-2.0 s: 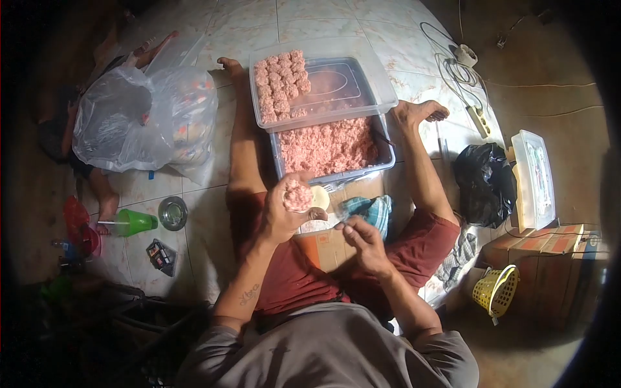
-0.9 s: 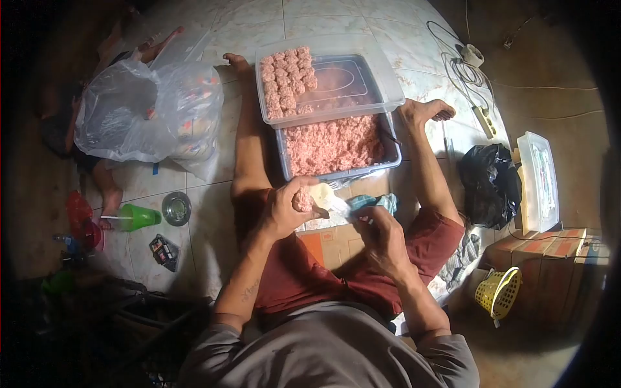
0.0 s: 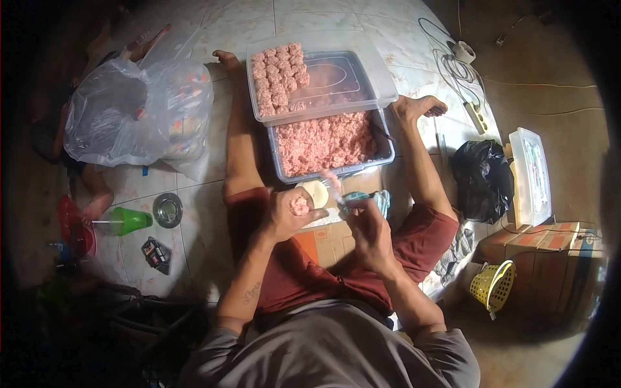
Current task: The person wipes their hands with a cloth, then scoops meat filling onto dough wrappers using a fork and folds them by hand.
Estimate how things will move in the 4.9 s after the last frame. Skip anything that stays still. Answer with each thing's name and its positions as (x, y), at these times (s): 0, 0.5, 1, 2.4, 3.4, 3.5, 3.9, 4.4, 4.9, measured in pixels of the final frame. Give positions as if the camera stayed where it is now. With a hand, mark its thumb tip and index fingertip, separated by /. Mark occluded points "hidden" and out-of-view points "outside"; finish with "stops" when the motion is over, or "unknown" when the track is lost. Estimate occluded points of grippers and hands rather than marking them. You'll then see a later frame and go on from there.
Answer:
metal fork: (339, 197) (340, 180) (309, 146) (323, 194) (314, 167) (306, 155) (301, 152) (314, 195) (305, 201)
meat dumpling in round wrapper: (300, 206) (309, 187) (287, 214) (291, 195) (250, 191) (266, 196) (261, 205) (276, 196) (282, 191)
left hand: (324, 213)/(312, 201) (323, 201)/(312, 185) (309, 222)/(294, 215) (317, 201)/(304, 192) (280, 199)/(270, 188) (288, 205)/(277, 195) (284, 211)/(271, 202) (298, 199)/(281, 193) (306, 201)/(290, 192)
right hand: (348, 215)/(348, 211) (361, 191)/(353, 184) (312, 140)/(315, 143) (338, 211)/(334, 208) (330, 172)/(329, 172) (317, 155)/(317, 157) (313, 149)/(312, 150) (339, 210)/(337, 209) (327, 213)/(321, 206)

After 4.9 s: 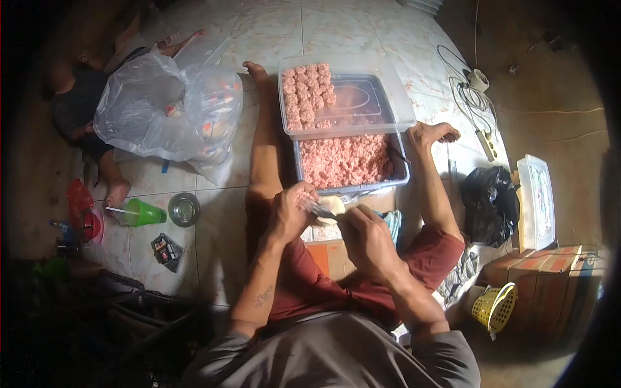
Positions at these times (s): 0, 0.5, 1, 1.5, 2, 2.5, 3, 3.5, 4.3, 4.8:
metal fork: (325, 212) (333, 212) (355, 180) (366, 165) (366, 165) (372, 165) (380, 159) (369, 152) (369, 171) (345, 194)
meat dumpling in round wrapper: (306, 201) (307, 202) (309, 195) (332, 120) (323, 125) stops
meat dumpling in round wrapper: hidden hidden hidden hidden hidden hidden (330, 208) (333, 219) (335, 188) (323, 178)
left hand: (327, 212)/(314, 202) (328, 210)/(316, 204) (332, 206)/(318, 191) (323, 189)/(328, 176) (347, 232)/(349, 218) (332, 218)/(332, 206) (336, 212)/(332, 208) (338, 219)/(336, 212) (303, 173)/(339, 174) (291, 163)/(326, 158)
right hand: (348, 223)/(343, 216) (352, 224)/(352, 220) (366, 193)/(368, 189) (327, 117)/(336, 103) (329, 110)/(331, 94) (378, 163)/(381, 164) (383, 156)/(384, 158) (366, 168)/(366, 171) (381, 177)/(376, 173) (364, 211)/(355, 194)

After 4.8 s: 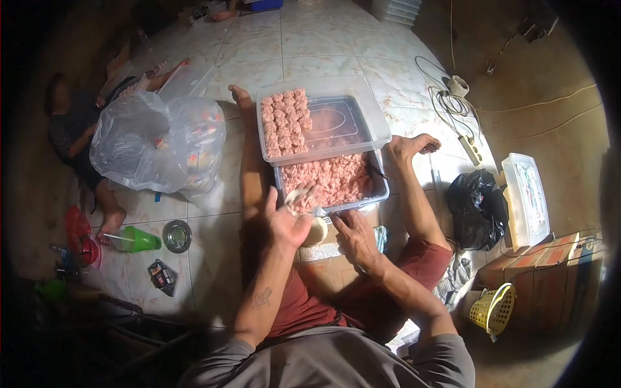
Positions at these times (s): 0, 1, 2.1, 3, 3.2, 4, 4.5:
metal fork: (323, 214) (338, 194) (300, 224) (314, 242) (314, 229) (311, 192) (295, 210)
meat dumpling in round wrapper: (301, 201) (305, 221) (292, 253) (292, 230) (280, 221) (252, 243) (270, 228)
left hand: (270, 188)/(303, 182) (275, 204)/(309, 204) (289, 248)/(300, 228) (313, 236)/(300, 226) (304, 230)/(286, 214) (277, 246)/(264, 237) (291, 233)/(280, 223)
right hand: (343, 229)/(333, 214) (347, 200)/(340, 195) (298, 237)/(299, 235) (317, 246)/(314, 248) (323, 243)/(318, 239) (321, 193)/(323, 195) (311, 209)/(307, 206)

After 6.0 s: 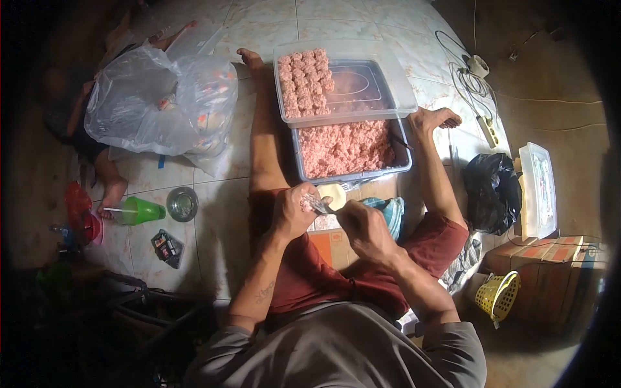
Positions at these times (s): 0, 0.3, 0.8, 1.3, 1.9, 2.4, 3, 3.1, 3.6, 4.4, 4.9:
metal fork: (323, 207) (320, 205) (319, 162) (327, 198) (336, 197) (324, 202) (337, 202) (346, 195) (338, 198) (348, 203) (360, 197)
meat dumpling in round wrapper: (308, 202) (304, 201) (285, 215) (302, 197) (305, 194) (306, 196) (309, 195) (309, 193) (303, 197) (308, 193) (317, 187)
left hand: (324, 204)/(315, 196) (322, 204)/(308, 195) (311, 227)/(298, 210) (327, 210)/(314, 197) (326, 196)/(317, 186) (331, 205)/(319, 193) (329, 201)/(317, 191) (328, 198)/(316, 188) (329, 211)/(318, 193) (330, 199)/(317, 193) (338, 195)/(328, 184)
right hand: (347, 217)/(348, 215) (345, 212)/(346, 209) (324, 155)/(330, 160) (349, 199)/(347, 194) (353, 210)/(353, 208) (350, 211)/(352, 209) (359, 212)/(361, 212) (365, 210)/(368, 210) (357, 220)/(355, 215) (359, 217)/(353, 209) (370, 215)/(364, 207)

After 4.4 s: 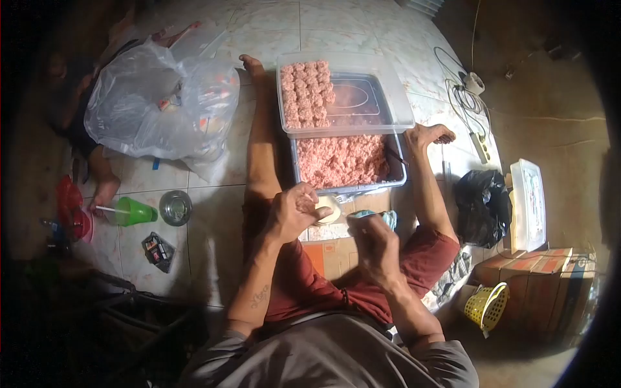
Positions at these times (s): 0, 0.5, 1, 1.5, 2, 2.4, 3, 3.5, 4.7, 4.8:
metal fork: (344, 215) (357, 210) (358, 181) (369, 162) (369, 162) (369, 163) (377, 160) (375, 165) (356, 161) (342, 163)
meat dumpling in round wrapper: (306, 204) (314, 198) (310, 195) (353, 119) (339, 123) stops
meat dumpling in round wrapper: hidden hidden hidden hidden hidden hidden hidden (324, 204) (303, 237) (305, 232)
left hand: (328, 211)/(315, 205) (336, 207)/(327, 196) (337, 207)/(324, 191) (329, 188)/(322, 169) (326, 210)/(324, 201) (328, 225)/(329, 211) (332, 215)/(327, 211) (327, 207)/(322, 201) (306, 217)/(300, 217) (319, 230)/(307, 222)
right hand: (357, 230)/(351, 222) (367, 228)/(362, 220) (372, 204)/(370, 188) (351, 113)/(349, 108) (344, 100)/(345, 102) (374, 167)/(378, 165) (381, 164)/(383, 162) (381, 171)/(381, 168) (362, 155)/(363, 158) (343, 160)/(346, 162)

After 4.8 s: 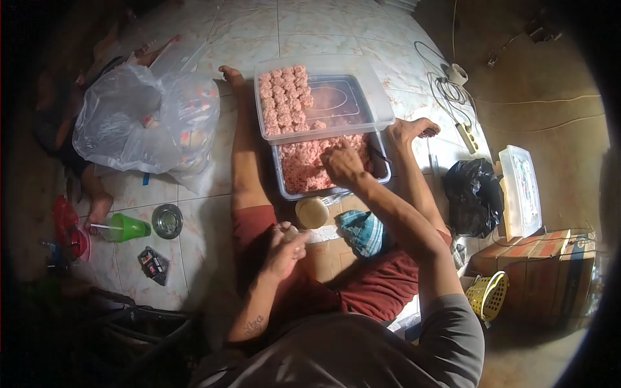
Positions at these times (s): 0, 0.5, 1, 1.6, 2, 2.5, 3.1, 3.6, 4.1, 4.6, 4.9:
metal fork: (323, 165) (362, 169) (329, 193) (319, 195) (351, 173) (339, 183) (332, 208) (336, 204) (320, 209) (334, 205) (329, 192)
meat dumpling in round wrapper: (291, 236) (313, 222) (312, 188) (304, 188) (305, 190) (312, 183) (319, 198) (311, 208) (303, 210) (312, 212) (317, 227)
left hand: (304, 233)/(292, 226) (325, 221)/(322, 217) (266, 173)/(314, 161) (285, 175)/(302, 163) (291, 181)/(301, 168) (291, 169)/(308, 159) (282, 176)/(321, 173) (276, 184)/(316, 185) (271, 185)/(306, 185) (287, 190)/(311, 183) (319, 232)/(319, 203)
right hand: (325, 162)/(328, 164) (368, 168)/(366, 164) (340, 207)/(336, 194) (333, 212)/(330, 202) (357, 190)/(356, 185) (351, 194)/(351, 191) (351, 221)/(346, 211) (355, 216)/(341, 206) (344, 223)/(335, 213) (335, 214)/(335, 208) (328, 206)/(327, 201)

